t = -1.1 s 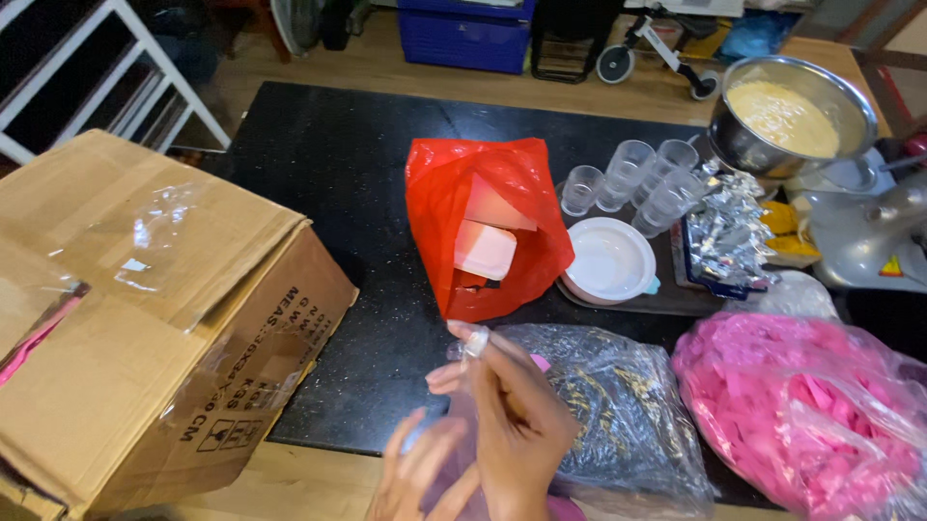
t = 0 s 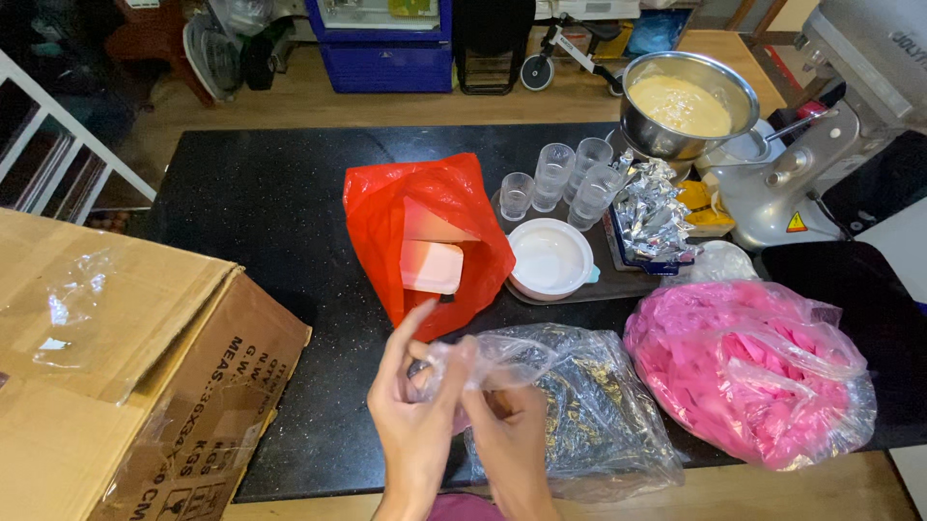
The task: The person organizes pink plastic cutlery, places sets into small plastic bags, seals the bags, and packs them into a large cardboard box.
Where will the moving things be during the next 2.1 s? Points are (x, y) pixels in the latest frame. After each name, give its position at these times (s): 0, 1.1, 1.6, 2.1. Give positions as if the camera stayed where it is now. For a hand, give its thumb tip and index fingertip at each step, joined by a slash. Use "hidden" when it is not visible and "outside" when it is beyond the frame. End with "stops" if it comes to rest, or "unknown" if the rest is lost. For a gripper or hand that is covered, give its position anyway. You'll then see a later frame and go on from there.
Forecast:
small clear plastic bag: (475, 370) (467, 397) (460, 384) (438, 408)
left hand: (465, 352)/(440, 316) (491, 415)/(475, 395) (451, 395)/(450, 380) (445, 407)/(448, 391)
right hand: (457, 384)/(445, 381) (480, 368)/(474, 370) (466, 369)/(463, 373) (454, 380)/(441, 380)

